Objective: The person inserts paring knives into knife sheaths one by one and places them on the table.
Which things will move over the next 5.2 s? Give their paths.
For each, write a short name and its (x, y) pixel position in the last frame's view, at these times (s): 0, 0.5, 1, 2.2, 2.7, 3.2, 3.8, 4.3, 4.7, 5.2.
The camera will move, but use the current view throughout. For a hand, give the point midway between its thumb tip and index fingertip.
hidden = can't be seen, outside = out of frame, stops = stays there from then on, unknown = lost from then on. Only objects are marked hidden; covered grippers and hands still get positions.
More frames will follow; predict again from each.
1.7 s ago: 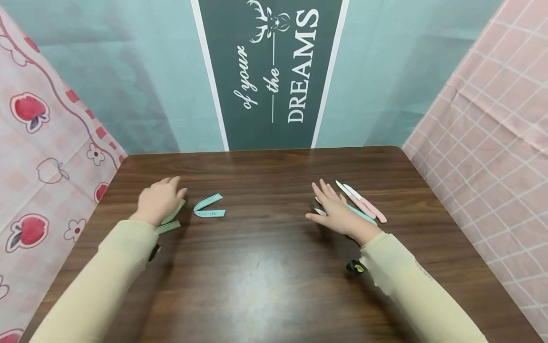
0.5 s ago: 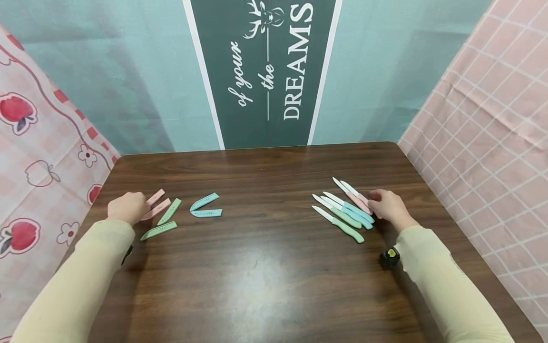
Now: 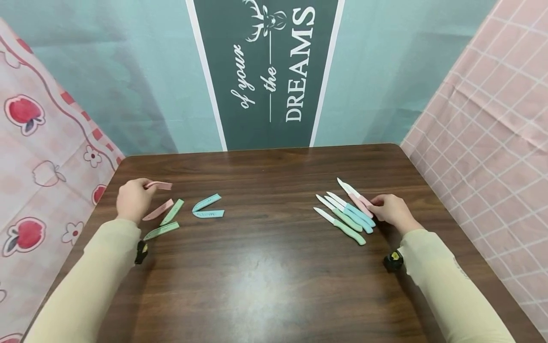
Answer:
pink knife sheath: (158, 185) (212, 184) (247, 187) (261, 191) (262, 193) (261, 192) (258, 192) (262, 193) stops
pink paring knife: (361, 198) (366, 197) (365, 174) (315, 187) (315, 190) (312, 190) (309, 189) (307, 190) (304, 192) (299, 194)
left hand: (157, 186) (211, 183) (246, 188) (266, 186) (268, 188) (267, 188) (265, 187) (269, 188) stops
right hand: (378, 207) (381, 204) (381, 176) (339, 178) (337, 182) (336, 185) (333, 184) (329, 186) (325, 187) (321, 190)

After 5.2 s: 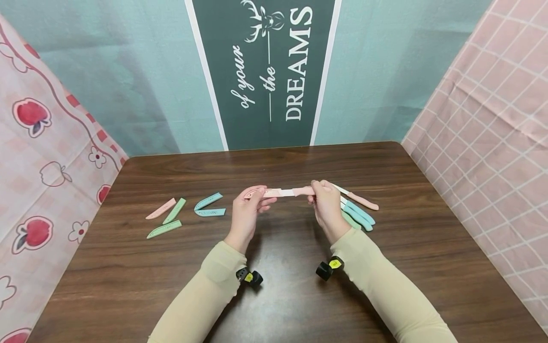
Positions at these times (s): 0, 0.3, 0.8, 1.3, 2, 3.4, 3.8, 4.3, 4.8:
pink knife sheath: (264, 193) (265, 193) (265, 195) (261, 191) (263, 182) (257, 187) stops
pink paring knife: (298, 191) (296, 192) (294, 193) (285, 188) (283, 181) (275, 186) stops
pink knife sheath: (161, 209) (161, 209) (161, 209) (161, 209) (161, 209) hidden (162, 209) (161, 201) (196, 184)
left hand: (270, 189) (271, 189) (272, 190) (267, 186) (264, 184) (176, 197) (167, 210) (164, 204) (202, 185)
right hand: (320, 188) (319, 188) (315, 189) (305, 181) (299, 183) (357, 182) (363, 197) (365, 202) (367, 200)

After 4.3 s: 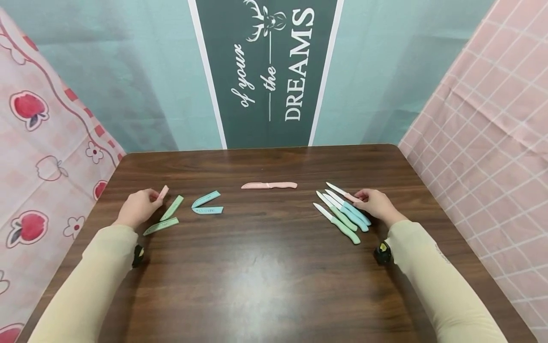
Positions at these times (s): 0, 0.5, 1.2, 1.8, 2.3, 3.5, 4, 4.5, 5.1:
pink knife sheath: (159, 198) (195, 181) (242, 186) (258, 191) (258, 189) (258, 188) (259, 189) stops
pink paring knife: (350, 197) (352, 197) (338, 178) (309, 184) (306, 185) (297, 186) (296, 187) (293, 188) (291, 189)
left hand: (162, 201) (200, 183) (252, 181) (267, 186) stops
right hand: (362, 202) (364, 201) (358, 171) (330, 173) (327, 176) (317, 177) (316, 179) (315, 181) (312, 183)

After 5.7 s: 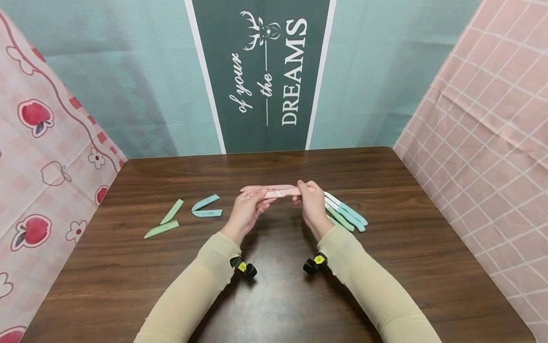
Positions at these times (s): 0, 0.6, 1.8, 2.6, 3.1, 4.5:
blue knife sheath: (205, 202) (205, 202) (205, 202) (201, 190) (216, 180) (260, 191)
blue paring knife: (346, 208) (346, 208) hidden (344, 208) (343, 207) (308, 182)
left hand: (271, 190) (261, 195) (211, 190) (197, 196) (218, 182) (267, 188)
right hand: (305, 186) (300, 189) (322, 194) (357, 210) (358, 212) (330, 173)

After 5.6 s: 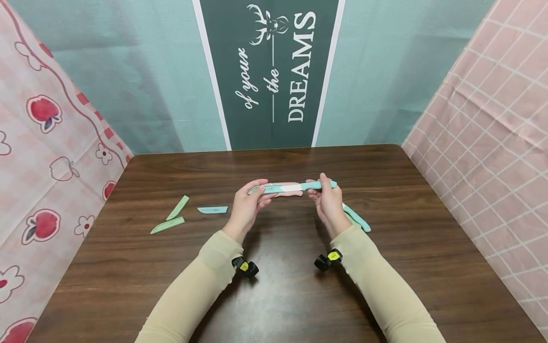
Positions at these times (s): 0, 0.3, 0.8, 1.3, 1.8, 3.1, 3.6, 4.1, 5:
blue knife sheath: (265, 190) (265, 189) (266, 189) (268, 189) (269, 190) (271, 191) (273, 191) (270, 192) (269, 206)
blue paring knife: (307, 186) (304, 186) (302, 186) (301, 187) (300, 187) (297, 188) (296, 187) (289, 192) (283, 205)
left hand: (270, 183) (270, 183) (271, 183) (273, 184) (274, 183) (275, 184) (283, 188) (271, 194) (266, 205)
right hand: (327, 178) (325, 178) (322, 178) (320, 179) (317, 178) (316, 180) (315, 179) (302, 192) (302, 205)

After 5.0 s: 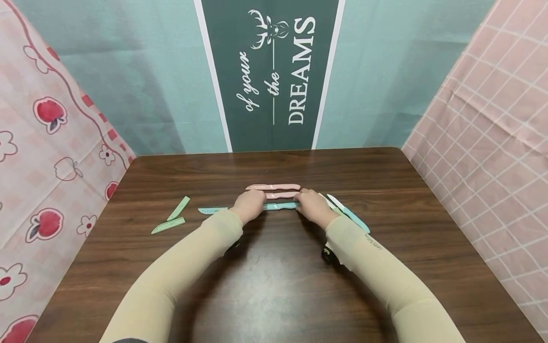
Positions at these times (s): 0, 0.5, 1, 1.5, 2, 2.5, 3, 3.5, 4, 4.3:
blue knife sheath: (212, 211) (212, 211) (213, 209) (222, 195) (236, 193) (261, 196) stops
blue paring knife: (349, 213) (350, 214) (350, 214) (350, 211) (347, 188) (326, 185) (317, 190) (311, 194) (306, 194) (305, 194)
left hand: (266, 206) (219, 202) (214, 216) (225, 198) (242, 190) (270, 190) stops
right hand: (301, 206) (335, 198) (353, 207) (364, 217) (362, 188) (350, 177) (341, 179) (335, 186) (329, 186) (328, 187)

